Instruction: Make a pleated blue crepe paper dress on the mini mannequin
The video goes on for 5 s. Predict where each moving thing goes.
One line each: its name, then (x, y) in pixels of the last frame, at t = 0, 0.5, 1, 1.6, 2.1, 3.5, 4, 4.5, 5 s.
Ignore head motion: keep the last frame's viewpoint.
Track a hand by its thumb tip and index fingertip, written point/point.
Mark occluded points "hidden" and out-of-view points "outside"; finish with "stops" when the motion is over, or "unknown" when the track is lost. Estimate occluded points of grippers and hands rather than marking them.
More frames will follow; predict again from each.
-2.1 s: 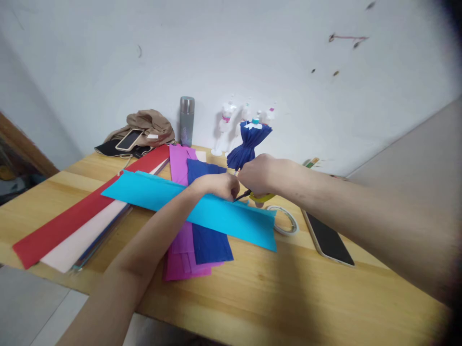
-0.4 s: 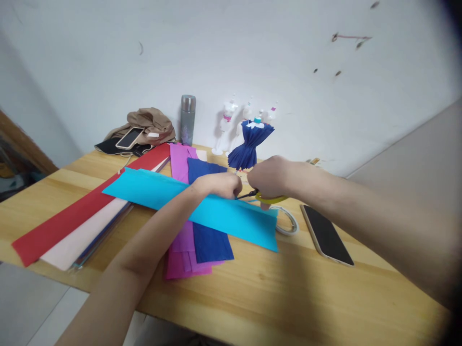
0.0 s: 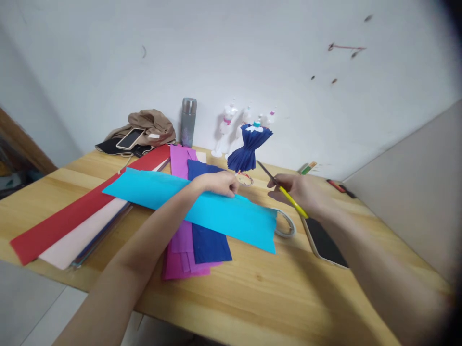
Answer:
scissors with red and yellow handles: (280, 188) (254, 190) (251, 192) (253, 193) (254, 193) (333, 170) (322, 171) (317, 169) (312, 168)
turquoise crepe paper sheet: (199, 207) (203, 207) (205, 208) (205, 208) (204, 209) (212, 208) stops
thin turquoise paper strip: hidden hidden hidden (240, 197) (241, 198) (291, 182) (285, 177) (283, 183) (285, 168)
left hand: (229, 195)/(228, 198) (232, 197)/(232, 198) (234, 198)/(232, 197) (233, 198)/(233, 198) (231, 199)/(233, 199) (271, 202)/(283, 186) (280, 190)/(264, 198) (287, 186)/(271, 194) (274, 180)/(265, 185)
right hand: (269, 189)/(269, 190) (243, 197)/(242, 192) (242, 198)/(241, 192) (241, 199)/(243, 192) (241, 198)/(243, 193) (305, 169)/(314, 159) (301, 163)/(311, 160) unknown

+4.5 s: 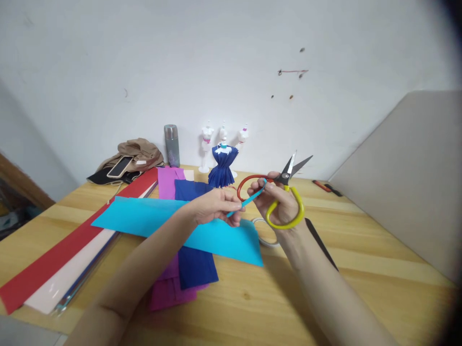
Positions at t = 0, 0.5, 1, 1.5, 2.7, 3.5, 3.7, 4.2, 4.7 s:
scissors with red and yellow handles: (275, 185) (270, 185) (277, 183) (281, 183) (275, 184) (225, 247) stops
thin turquoise paper strip: (248, 201) (250, 185) (251, 190) (243, 187) (232, 185) (203, 187) (212, 190) (220, 190) (224, 190)
left hand: (248, 205)/(241, 212) (242, 198)/(236, 204) (240, 203)/(234, 206) (226, 193)/(223, 198) (210, 188)/(206, 192) (181, 184)/(176, 190) (189, 186)/(184, 192) (197, 188)/(194, 192) (205, 190)/(204, 196)

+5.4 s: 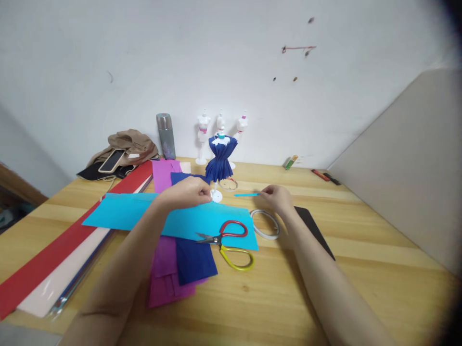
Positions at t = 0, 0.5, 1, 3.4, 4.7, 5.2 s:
scissors with red and yellow handles: (222, 241) (222, 241) (220, 242) hidden (313, 185) (303, 191)
turquoise crepe paper sheet: (177, 220) (177, 220) (176, 219) (175, 220) (213, 256) (210, 257)
magenta crepe paper sheets: (165, 255) (165, 255) (165, 255) (165, 255) (165, 255) (164, 225)
left hand: (206, 199)/(204, 205) (195, 201)/(200, 202) (195, 205)/(198, 200) (195, 212)/(198, 210) (205, 246)/(188, 243) (173, 198)/(160, 193)
right hand: (260, 192)/(261, 196) (242, 225)/(237, 226) (236, 257)/(228, 238) unknown

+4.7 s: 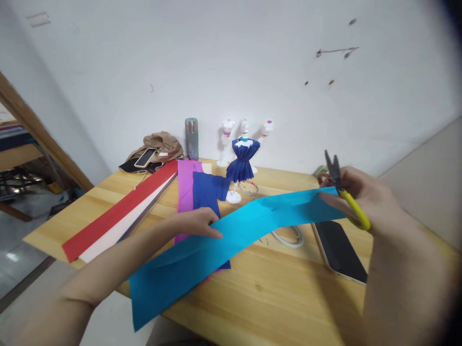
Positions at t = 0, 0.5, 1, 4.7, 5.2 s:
scissors with red and yellow handles: (340, 188) (327, 193) (315, 198) (276, 209) (272, 207)
turquoise crepe paper sheet: (231, 234) (228, 235) (225, 237) (205, 255) (203, 253)
long dark blue crepe paper sheet: (206, 197) (206, 197) (201, 206) (123, 209) (119, 210)
magenta crepe paper sheets: (186, 199) (185, 216) (179, 210) (141, 227) (141, 227)
left hand: (222, 237)/(207, 232) (194, 193)/(183, 188) (184, 191)/(184, 185) (148, 193)/(146, 188) (140, 191)/(145, 185)

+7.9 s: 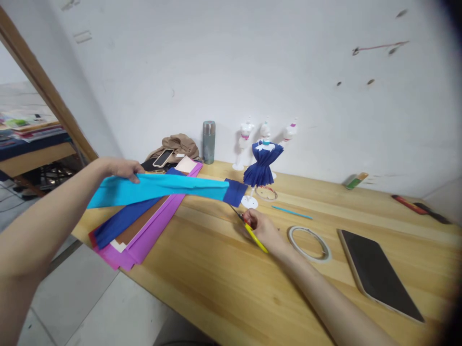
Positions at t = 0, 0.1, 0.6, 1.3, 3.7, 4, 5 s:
scissors with red and yellow handles: (245, 224) (241, 226) (234, 231) (224, 239) (227, 238) (250, 220) (264, 222)
turquoise crepe paper sheet: (159, 186) (147, 179) (144, 193) (148, 192) (172, 243) stops
long dark blue crepe paper sheet: (130, 213) (130, 213) (130, 213) (130, 213) hidden (167, 205) (165, 207)
brown crepe paper sheet: (135, 228) (135, 228) (135, 228) (135, 228) hidden (132, 217) (189, 234)
cream crepe paper sheet: (186, 165) (186, 165) (186, 165) (186, 165) hidden (234, 233) (242, 235)
left hand: (138, 186)/(140, 185) (141, 179)/(141, 179) (145, 191)/(148, 192) (154, 185)/(151, 188) unknown
right hand: (241, 227)/(247, 224) (240, 230)/(245, 227) (238, 236)/(239, 232) (232, 243)/(226, 235) (233, 238)/(230, 237) (244, 220)/(252, 222) (247, 219)/(258, 215)

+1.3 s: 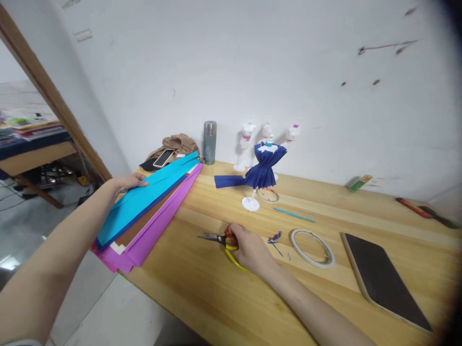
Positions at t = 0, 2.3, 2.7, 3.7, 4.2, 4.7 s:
scissors with red and yellow handles: (225, 241) (228, 241) (252, 223) (266, 225) stops
turquoise crepe paper sheet: (148, 192) (172, 245) stops
long dark blue crepe paper sheet: (144, 210) hidden (167, 207) (165, 208) (167, 209) (164, 213)
brown crepe paper sheet: (136, 229) hidden (130, 220) (189, 239) stops
cream crepe paper sheet: (191, 171) hidden (236, 236) (243, 238) stops
right hand: (233, 245)/(227, 238) (234, 241)/(231, 239) (246, 223)/(254, 225) (248, 221)/(260, 218) stops

